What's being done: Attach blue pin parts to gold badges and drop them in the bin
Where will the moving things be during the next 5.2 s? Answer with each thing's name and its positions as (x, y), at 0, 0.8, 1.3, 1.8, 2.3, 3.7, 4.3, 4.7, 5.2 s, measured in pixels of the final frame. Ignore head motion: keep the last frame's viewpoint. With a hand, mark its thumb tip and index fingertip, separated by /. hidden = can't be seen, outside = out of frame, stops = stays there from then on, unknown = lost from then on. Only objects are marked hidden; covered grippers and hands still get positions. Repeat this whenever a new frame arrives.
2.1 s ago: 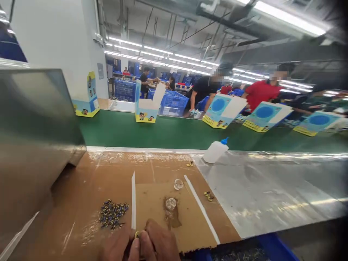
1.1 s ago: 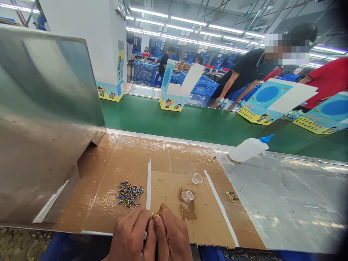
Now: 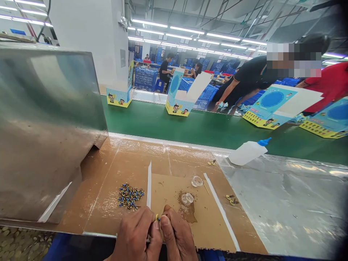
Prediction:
round gold badge: (157, 217) (158, 217) (157, 222) (154, 219) (156, 219) (155, 216) (153, 212) (151, 223) (151, 228)
small blue pin part: hidden hidden (159, 220) (157, 219) (159, 218) (158, 215) (155, 213) (149, 218) (149, 222)
left hand: (151, 219)/(154, 233) (151, 219)/(155, 233) (149, 222)/(153, 236) (148, 219)/(153, 234) (149, 217)/(149, 235) (149, 220)/(154, 230) (150, 216)/(153, 230) (150, 215)/(146, 235) (152, 220)/(151, 239)
right hand: (165, 219)/(161, 233) (163, 223)/(156, 232) (162, 209)/(174, 232) (160, 206)/(171, 228) (163, 205)/(173, 229) (162, 204)/(170, 227) (158, 208)/(166, 231) (163, 215)/(164, 242) (159, 222)/(160, 248)

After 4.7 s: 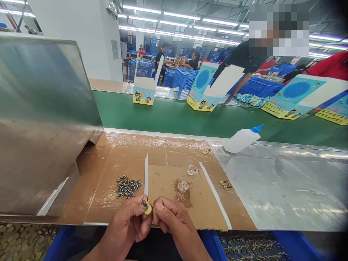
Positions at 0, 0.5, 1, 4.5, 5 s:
round gold badge: (148, 210) (148, 213) (154, 214) hidden hidden
small blue pin part: (145, 205) (146, 208) (157, 210) hidden hidden
left hand: (146, 202)/(143, 220) (148, 206)/(148, 223) (152, 205)/(151, 226) unknown
right hand: (158, 201)/(160, 225) (154, 207)/(156, 230) (156, 207)/(156, 221) outside unknown

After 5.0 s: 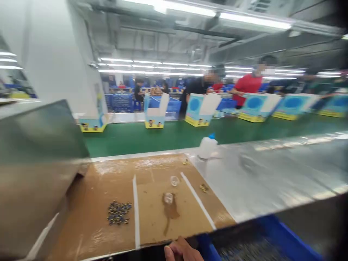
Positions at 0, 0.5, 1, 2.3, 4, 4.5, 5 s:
small blue pin part: hidden hidden hidden (132, 204) hidden hidden (128, 226)

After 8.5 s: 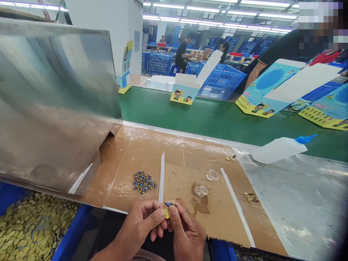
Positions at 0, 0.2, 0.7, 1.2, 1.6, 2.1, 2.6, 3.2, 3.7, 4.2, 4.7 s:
small blue pin part: (169, 204) (168, 208) (165, 215) (186, 221) (191, 218) (221, 217) (216, 197) (211, 194) stops
round gold badge: (166, 213) (167, 216) (160, 225) (184, 234) (189, 230) (186, 221) (195, 215) (197, 219) stops
left hand: (167, 208)/(166, 225) (167, 211)/(165, 227) (163, 222)/(158, 234) (190, 231)/(178, 237) (191, 224)/(184, 236) (189, 215)/(182, 228) (194, 211)/(190, 223) (193, 216)/(192, 225) stops
right hand: (170, 206)/(162, 207) (169, 209)/(161, 214) (172, 217)/(156, 221) (190, 221)/(175, 232) (193, 217)/(182, 224) (225, 217)/(214, 216) (218, 195)/(228, 212) (211, 192)/(224, 208) (211, 191)/(224, 206) (210, 191)/(224, 206) (211, 190)/(226, 204)

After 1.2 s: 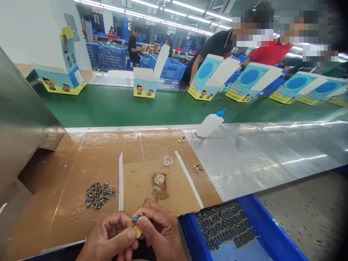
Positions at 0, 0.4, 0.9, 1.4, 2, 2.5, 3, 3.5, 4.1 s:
small blue pin part: (137, 217) (143, 211) (172, 195) (171, 178) (167, 176) stops
round gold badge: (137, 231) (143, 224) (144, 214) (156, 202) (158, 205) stops
left hand: (139, 227)/(134, 236) (141, 219)/(141, 231) (143, 208)/(143, 222) (154, 199)/(153, 211) (154, 204)/(155, 212) stops
right hand: (138, 218)/(127, 234) (144, 210)/(136, 221) (174, 194)/(168, 197) (172, 175)/(181, 187) (167, 175)/(177, 184) (167, 174)/(177, 183) stops

